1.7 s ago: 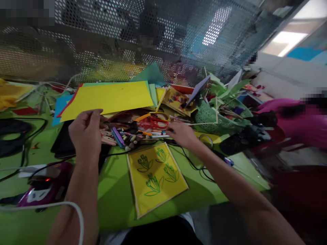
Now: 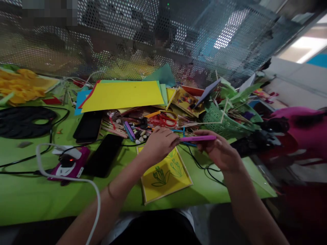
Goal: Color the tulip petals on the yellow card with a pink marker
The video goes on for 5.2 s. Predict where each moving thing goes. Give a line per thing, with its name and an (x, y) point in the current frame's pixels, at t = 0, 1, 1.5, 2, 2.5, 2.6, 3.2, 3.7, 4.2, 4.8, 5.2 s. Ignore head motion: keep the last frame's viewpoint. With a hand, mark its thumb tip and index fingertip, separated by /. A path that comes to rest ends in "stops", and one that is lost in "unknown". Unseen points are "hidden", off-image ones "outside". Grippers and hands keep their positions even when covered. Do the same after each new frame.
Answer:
pink marker: (197, 139) (197, 145) (184, 142) (182, 145) stops
left hand: (179, 141)/(176, 140) (170, 174)/(165, 177) (178, 178)/(171, 175) (176, 179)/(169, 177) stops
right hand: (211, 141)/(195, 132) (205, 142)/(201, 144) (179, 142)/(182, 141) (177, 144)/(179, 145) stops

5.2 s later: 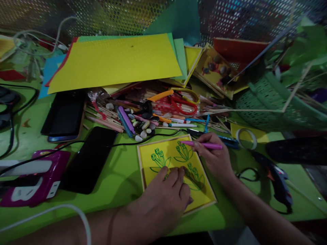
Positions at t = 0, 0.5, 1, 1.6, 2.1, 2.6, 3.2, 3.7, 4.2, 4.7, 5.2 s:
right hand: (194, 142)/(197, 144) (193, 142)/(198, 145) (193, 142)/(197, 144) (193, 143)/(196, 144) (193, 143)/(197, 144) (192, 143)/(196, 145) (194, 144)/(198, 145) (193, 144)/(197, 146) (196, 143)/(200, 145) stops

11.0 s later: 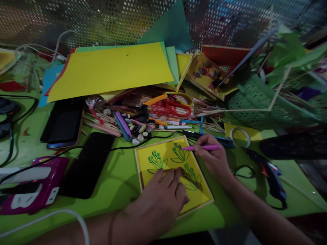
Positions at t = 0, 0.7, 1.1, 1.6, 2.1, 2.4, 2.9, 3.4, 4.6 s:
pink marker: (201, 148) (197, 149) (197, 150) (197, 150) (196, 150) (195, 149) (195, 149) (197, 149) (194, 149)
right hand: (194, 145)/(198, 148) (189, 148)/(193, 150) (189, 149)/(193, 151) (189, 149)/(193, 151) (189, 147)/(192, 149) (187, 147)/(191, 149) (187, 148)/(190, 150) (189, 147)/(193, 149) (186, 148)/(190, 149)

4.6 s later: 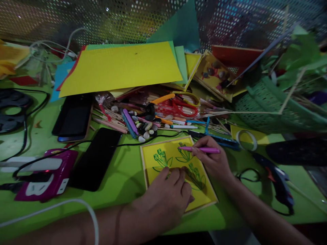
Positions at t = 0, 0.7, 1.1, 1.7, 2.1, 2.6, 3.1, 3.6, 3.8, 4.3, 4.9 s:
pink marker: (200, 149) (199, 150) (201, 151) (201, 151) (201, 151) (203, 151) (205, 148) (209, 147) stops
right hand: (192, 148)/(195, 149) (192, 148)/(195, 150) (193, 148)/(197, 151) (193, 149)/(196, 151) (193, 150)/(196, 152) (194, 148)/(197, 151) (197, 146)/(200, 148) (202, 145)/(205, 147) (201, 146)/(205, 148) stops

